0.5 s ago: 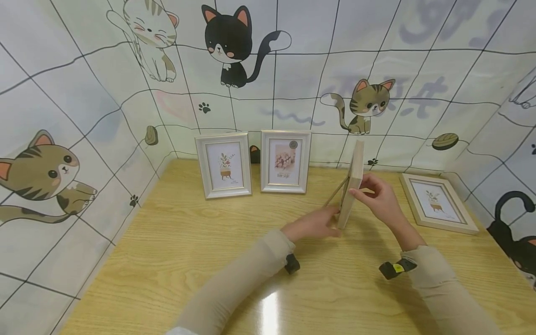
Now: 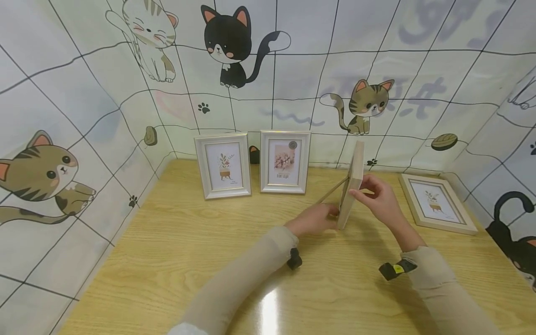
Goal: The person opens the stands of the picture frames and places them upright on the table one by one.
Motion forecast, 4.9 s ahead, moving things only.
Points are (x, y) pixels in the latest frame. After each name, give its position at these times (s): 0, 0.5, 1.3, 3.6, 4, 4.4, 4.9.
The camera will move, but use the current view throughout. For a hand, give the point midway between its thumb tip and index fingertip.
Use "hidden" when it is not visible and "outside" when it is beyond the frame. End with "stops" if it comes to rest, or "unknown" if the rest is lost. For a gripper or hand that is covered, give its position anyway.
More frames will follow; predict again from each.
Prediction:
wooden frame with pink flower picture: (351, 184) (353, 184) (355, 185) (357, 185) (356, 183) (354, 173) (350, 162)
left hand: (344, 220) (344, 218) (344, 218) (343, 218) (338, 209) (333, 194) (332, 191)
right hand: (356, 188) (356, 188) (376, 178) (359, 183) (361, 180) (370, 177) (369, 174)

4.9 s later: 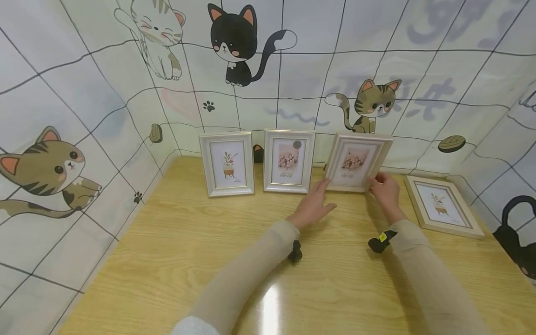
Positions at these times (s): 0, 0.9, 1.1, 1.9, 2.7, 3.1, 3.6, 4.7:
left hand: (336, 191) (336, 197) (336, 198) (340, 203) (337, 205) (339, 207) stops
right hand: (374, 175) (370, 178) (370, 178) (388, 184) (445, 196) (475, 209) (481, 223) (477, 226)

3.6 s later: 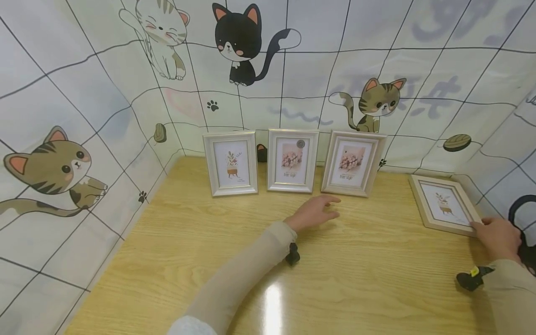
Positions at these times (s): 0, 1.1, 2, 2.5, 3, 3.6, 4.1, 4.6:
wooden frame with potted plant picture: (445, 205) (441, 204) (431, 189) (421, 178) (408, 164) (396, 175) (385, 179) (381, 182)
left hand: (344, 207) (343, 209) (343, 209) (344, 208) (352, 198) (360, 201) (360, 215) (354, 213)
right hand: (486, 223) (482, 226) (462, 207) unknown

